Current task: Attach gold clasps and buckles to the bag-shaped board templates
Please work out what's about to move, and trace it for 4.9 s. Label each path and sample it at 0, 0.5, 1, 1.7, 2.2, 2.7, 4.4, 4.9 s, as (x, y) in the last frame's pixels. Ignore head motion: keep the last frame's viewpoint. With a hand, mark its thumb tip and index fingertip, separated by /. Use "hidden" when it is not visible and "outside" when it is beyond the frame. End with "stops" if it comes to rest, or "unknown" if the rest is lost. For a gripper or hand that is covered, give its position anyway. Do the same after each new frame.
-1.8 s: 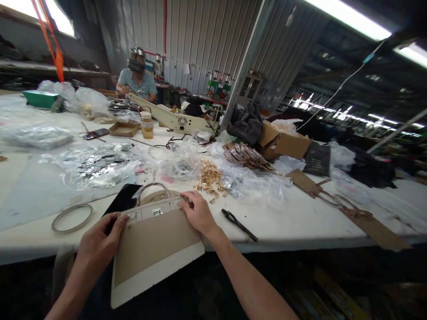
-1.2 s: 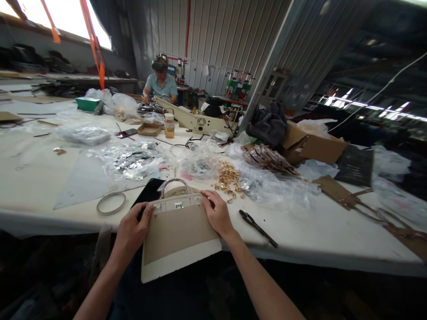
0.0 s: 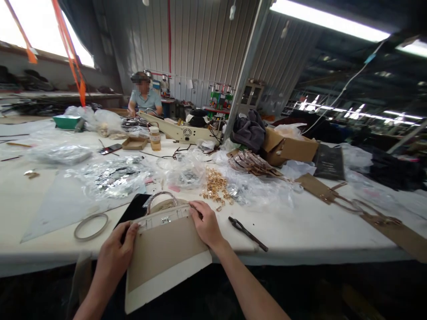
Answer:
left hand: (137, 225)/(136, 227) (132, 225)/(134, 234) (128, 227)/(131, 236) (135, 226)/(135, 230) stops
right hand: (191, 210)/(186, 204) (188, 210)/(185, 205) (187, 211)/(186, 206) (200, 186)/(194, 183) (191, 183)/(188, 182) (190, 177)/(189, 177) unknown

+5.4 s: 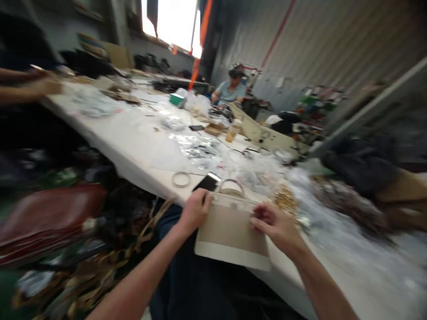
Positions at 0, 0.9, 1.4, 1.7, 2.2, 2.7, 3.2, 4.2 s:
small metal clasp plate: hidden (248, 203) (215, 198) stops
right hand: (249, 217)/(253, 212) (248, 207)/(245, 199) (216, 204)/(217, 201) (219, 203)/(217, 202) (221, 203)/(215, 198) (222, 203)/(216, 199) (224, 201)/(218, 199) (219, 198)/(215, 198)

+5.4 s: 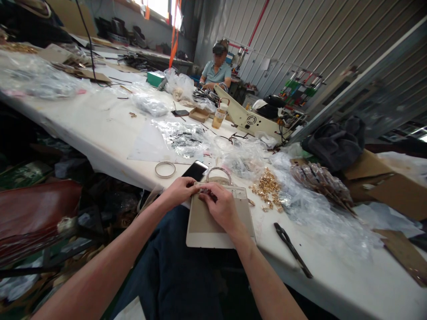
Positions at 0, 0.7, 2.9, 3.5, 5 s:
beige bag-shaped board template: (215, 220) (215, 219) (224, 216) (209, 215) (210, 217)
black hand tool: (293, 250) (293, 250) (312, 231) (208, 177) (200, 177)
right hand: (204, 193)/(199, 189) (204, 192)/(198, 187) (298, 201)/(297, 222) (206, 158)/(211, 180) (196, 159)/(202, 182)

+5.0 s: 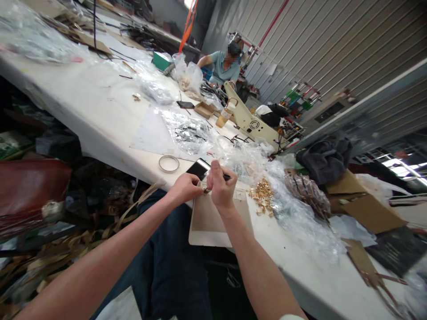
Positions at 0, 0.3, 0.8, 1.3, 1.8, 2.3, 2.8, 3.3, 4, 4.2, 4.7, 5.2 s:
beige bag-shaped board template: (213, 218) (214, 217) (214, 219) (217, 217) (214, 219) (215, 216) (214, 216) (215, 218) (217, 217) (221, 215) stops
black hand tool: (219, 181) (218, 185) (218, 189) (213, 185) (217, 187) (214, 175) (213, 179) (218, 189) (236, 179) (254, 189) (278, 228) (357, 269)
left hand: (202, 190)/(198, 192) (201, 191)/(198, 192) (201, 192)/(198, 191) (204, 190)/(198, 191) (202, 190)/(196, 192) (203, 190)/(200, 191) (204, 191)/(199, 191) (202, 190)/(198, 192) (205, 189)/(199, 192) (206, 189)/(199, 191) (208, 188)/(202, 184) (223, 185)/(221, 178)
right hand: (215, 162)/(214, 184) (215, 163)/(215, 185) (221, 155)/(225, 179) (211, 143)/(218, 162) (211, 161)/(214, 182) (218, 137)/(223, 160) (200, 146)/(210, 167) (221, 156)/(221, 179) (225, 155)/(223, 179) (263, 157)/(258, 182) (258, 218)/(265, 229) (237, 208)/(246, 206)

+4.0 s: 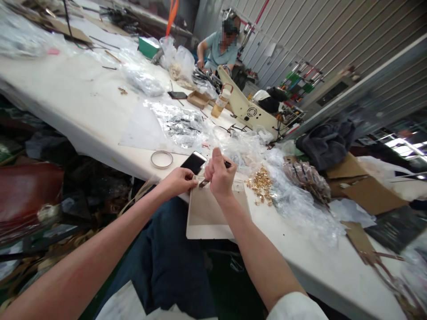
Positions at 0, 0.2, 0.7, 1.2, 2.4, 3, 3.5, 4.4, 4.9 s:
beige bag-shaped board template: (212, 211) (217, 208) (219, 209) (218, 209) (223, 215) stops
black hand tool: (215, 174) (241, 181) (273, 217) (340, 252) stops
small metal clasp plate: hidden hidden hidden hidden (248, 190) (238, 187) (238, 187) (243, 188) (238, 188)
left hand: (199, 184)/(193, 186) (199, 183)/(193, 185) (201, 182)/(196, 178) (218, 178)/(215, 170) (234, 192)/(236, 181) stops
right hand: (214, 147)/(215, 172) (256, 146)/(252, 173) (255, 208)/(263, 218) (233, 200)/(242, 197) (257, 193)/(249, 194) (244, 196)/(242, 193) (244, 193)/(241, 194) (252, 189)/(247, 183) (244, 190)/(240, 187)

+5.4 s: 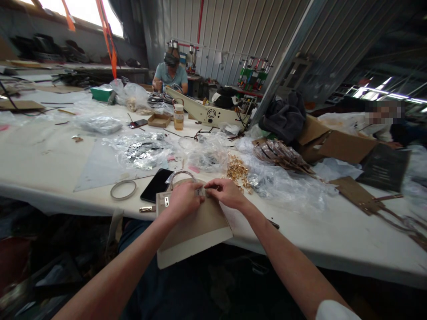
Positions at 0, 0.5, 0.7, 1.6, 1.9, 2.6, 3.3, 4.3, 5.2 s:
black hand tool: (274, 224) (274, 224) (274, 224) (265, 207) (253, 199) (210, 185) (209, 183) (210, 186) (201, 187)
right hand: (208, 191)/(204, 190) (209, 188)/(206, 188) (230, 192)/(229, 193) (265, 193)/(266, 191) (250, 176)/(257, 195) (207, 166)/(213, 186) (206, 161)/(213, 181) (208, 158)/(219, 177) (197, 164)/(209, 183)

